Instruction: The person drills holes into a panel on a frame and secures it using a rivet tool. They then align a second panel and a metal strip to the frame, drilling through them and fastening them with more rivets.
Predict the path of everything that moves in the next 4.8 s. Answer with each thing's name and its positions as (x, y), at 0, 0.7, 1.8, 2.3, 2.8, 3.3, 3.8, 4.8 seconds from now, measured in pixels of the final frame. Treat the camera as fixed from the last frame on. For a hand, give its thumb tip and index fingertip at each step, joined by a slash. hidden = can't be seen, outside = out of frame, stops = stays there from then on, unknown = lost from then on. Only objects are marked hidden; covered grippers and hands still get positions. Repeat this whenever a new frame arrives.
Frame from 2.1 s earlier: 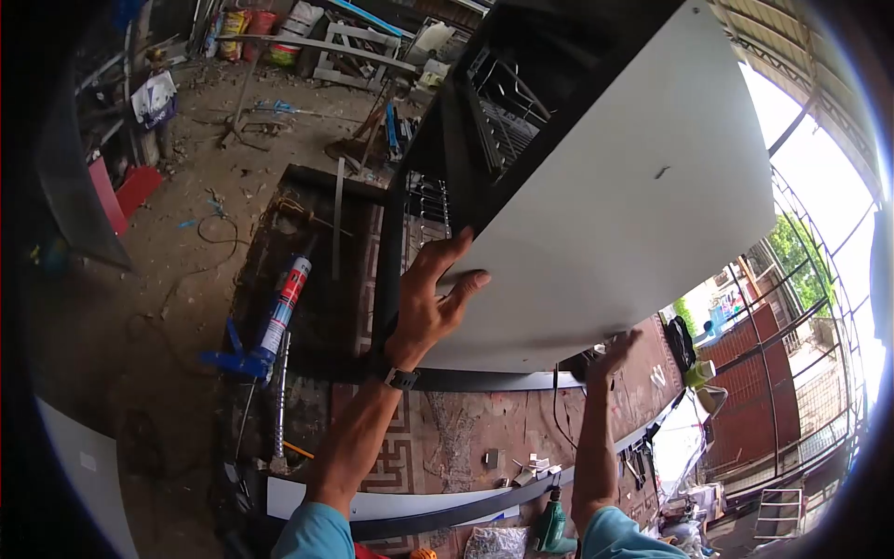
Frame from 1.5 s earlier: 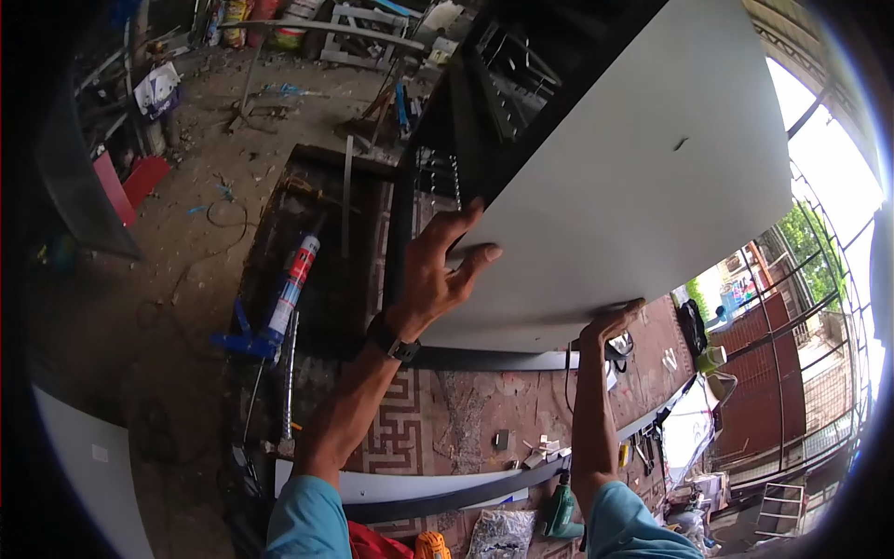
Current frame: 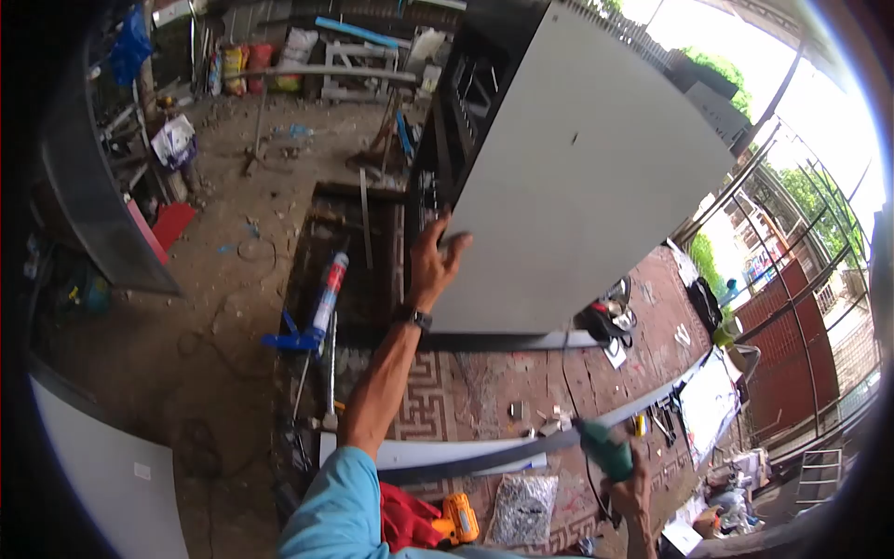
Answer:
large grey panel: (566, 182) (569, 194) (567, 190) (566, 190) (566, 191) (567, 200) (556, 231) (523, 295)
green corded drill: (608, 450) (501, 326) (499, 329) (496, 325) (492, 325) (487, 327) (530, 368) (574, 395)
left hand: (469, 237)/(448, 215) (467, 235)/(450, 210) (468, 234)/(449, 212) (466, 235)/(449, 214) (464, 234)/(449, 215) (463, 236)/(449, 214) (466, 240)/(443, 220) (460, 234)/(423, 208)
right hand: (602, 479)/(621, 443) (495, 381)/(540, 333) (486, 379)/(532, 334) (483, 379)/(528, 330) (487, 378)/(524, 329) (481, 383)/(516, 324) (528, 410)/(553, 366) (524, 511)/(528, 507)

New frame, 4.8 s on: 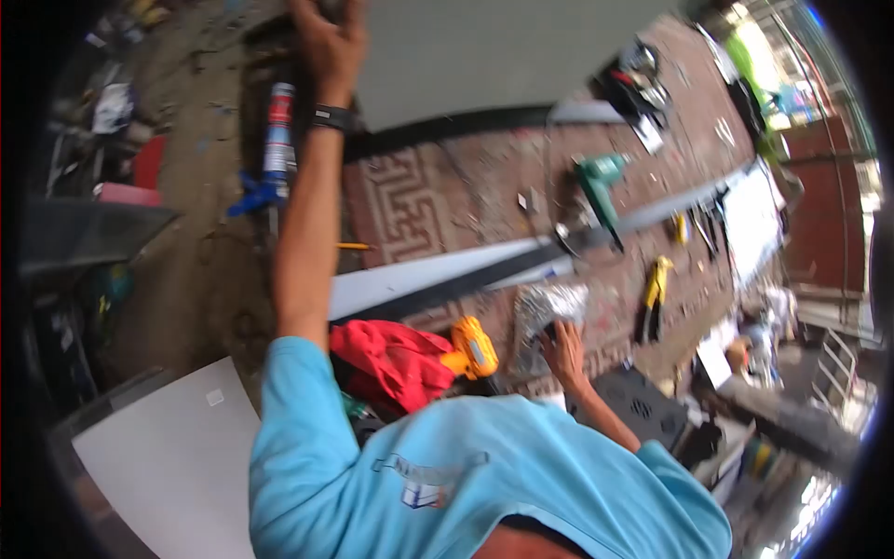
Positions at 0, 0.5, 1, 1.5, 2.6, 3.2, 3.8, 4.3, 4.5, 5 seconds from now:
large grey panel: (489, 49) outside outside outside outside outside outside outside stops
yellow hand rivet tool: (654, 293) (654, 293) (654, 293) hidden (663, 273) (702, 239) (348, 28) (352, 29) (351, 27) (358, 50)
right hand: (547, 334)/(552, 328) (565, 338)/(565, 332) (563, 367)/(552, 361) outside (653, 275)/(654, 283) (677, 236)/(675, 241) (361, 68)/(399, 50) (365, 66)/(406, 45) (363, 65)/(400, 44) (401, 114)/(401, 61)

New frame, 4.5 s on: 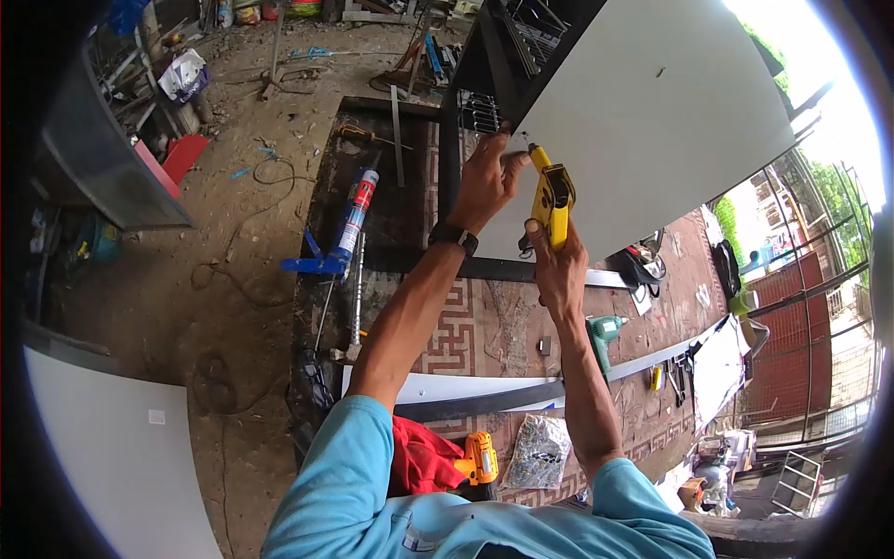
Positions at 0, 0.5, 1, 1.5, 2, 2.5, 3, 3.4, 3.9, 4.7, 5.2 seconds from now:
large grey panel: (645, 129) (647, 128) (648, 129) (645, 129) (609, 198) (604, 200) (626, 151) (620, 144) (620, 150) (626, 139) (626, 139)
yellow hand rivet tool: (552, 203) (544, 218) (548, 206) (531, 192) (526, 192) (518, 183) (526, 195) (519, 192) (511, 185) (509, 177) (608, 453)
left hand: (524, 157)/(510, 129) (520, 156)/(510, 129) (521, 158)/(509, 132) (515, 158)/(509, 128) (513, 157)/(494, 129) (513, 163)/(497, 124) (515, 156)/(508, 129) (518, 156)/(506, 124) (519, 154)/(491, 108) (496, 246)/(480, 223) (487, 482)/(472, 467)
right hand: (527, 223)/(541, 213) (530, 265)/(537, 226) (535, 251)/(539, 216) (518, 235)/(550, 189) (501, 219)/(514, 198) (487, 197)/(502, 190) (517, 243)/(545, 187) (492, 223)/(515, 190) (487, 204)/(498, 191) (498, 191)/(507, 193) (631, 482)/(632, 454)

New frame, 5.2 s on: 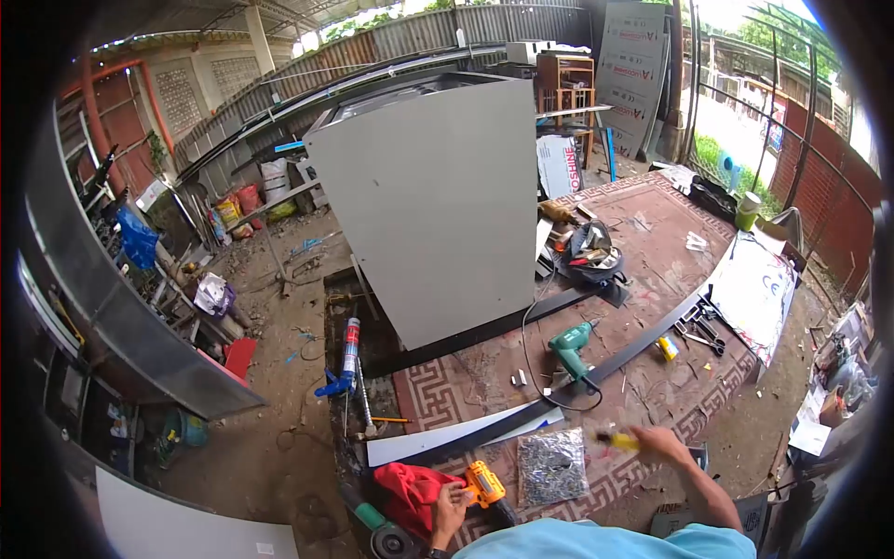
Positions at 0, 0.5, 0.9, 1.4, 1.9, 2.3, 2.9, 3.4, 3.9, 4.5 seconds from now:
large grey panel: (440, 203) (440, 203) (440, 203) (440, 203) (440, 203) (452, 244) (457, 232) (461, 220) (445, 191) (449, 180)
yellow hand rivet tool: (622, 442) (678, 456) (656, 381) (656, 388) stops
short black metal strip: (482, 333) (482, 333) (482, 333) (482, 333) (498, 336) (508, 354) stops
left hand: (472, 493)/(460, 485) (520, 447)/(508, 450) (489, 459)/(478, 461) (427, 380)/(398, 361) (425, 356)/(399, 348) (414, 346)/(401, 356) (408, 336)/(395, 340) (414, 335)/(404, 340) stops
right hand: (641, 457)/(629, 430) (688, 451)/(688, 428) (654, 386)/(651, 373) (565, 308)/(556, 289) (564, 311)/(557, 298) (531, 304)/(537, 287) (535, 291)/(540, 278) (531, 303)/(540, 294) (530, 303)/(535, 296) (538, 290)/(540, 284)

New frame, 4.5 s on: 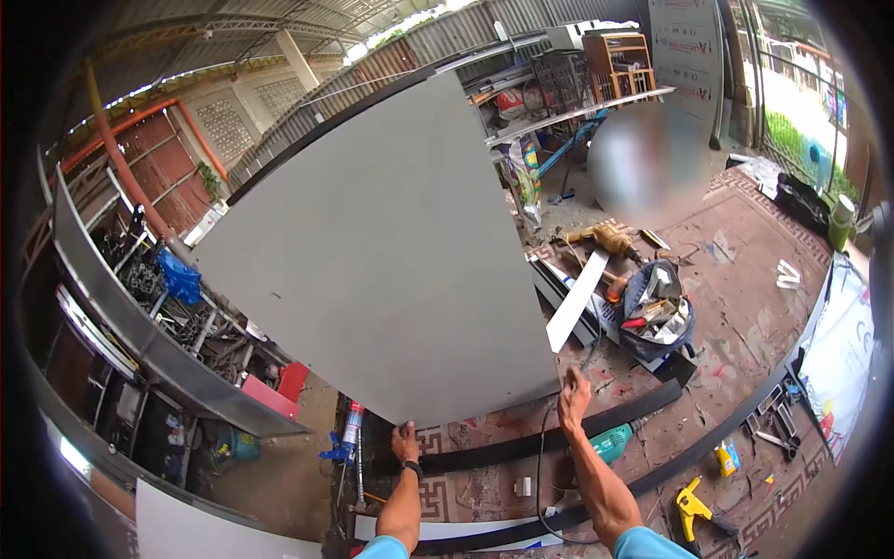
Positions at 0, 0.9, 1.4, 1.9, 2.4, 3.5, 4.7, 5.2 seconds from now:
large grey panel: (398, 259) (411, 287) (428, 289) (396, 308) (400, 296) (432, 322) (377, 276) (405, 284)
left hand: (413, 422)/(402, 424) (479, 103)/(440, 63) (478, 109)/(442, 71) (478, 108)/(449, 66) (438, 226)/(375, 197) (401, 424)/(394, 426) (323, 396)/(300, 388) (428, 107)/(432, 71)
right hand: (566, 378)/(571, 367) (499, 197)/(496, 200) (504, 183)/(472, 216) (514, 203)/(499, 208) (497, 213)/(513, 198) (497, 178)/(530, 163) (524, 202)/(521, 214) (501, 213)/(510, 231)

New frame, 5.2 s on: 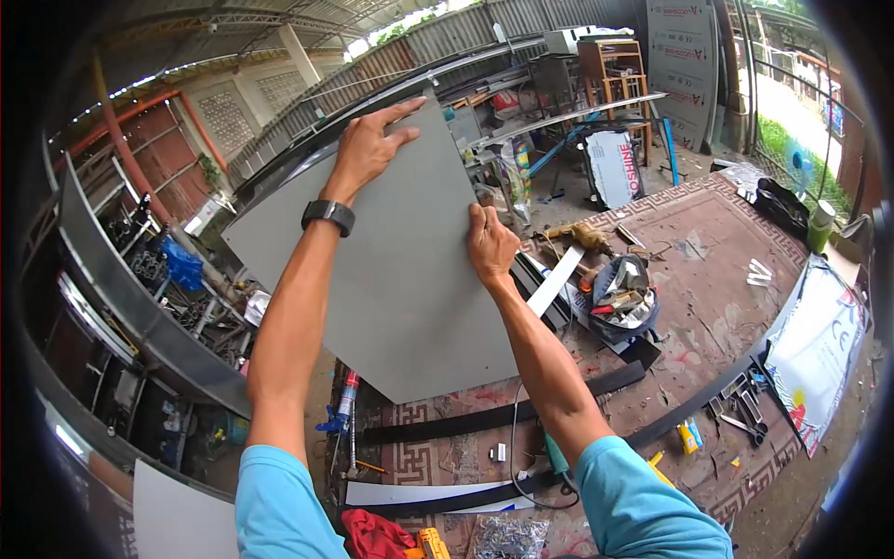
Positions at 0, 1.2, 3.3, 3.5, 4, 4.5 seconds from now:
large grey panel: (398, 259) (436, 276) hidden (436, 313) (417, 294) (402, 276)
green corded drill: (556, 453) (556, 453) (556, 453) (556, 453) (556, 453) (570, 418)
left hand: (418, 131)/(421, 103) (448, 168)/(421, 107) unknown
right hand: (473, 208)/(482, 222) (580, 224)/(579, 212) unknown

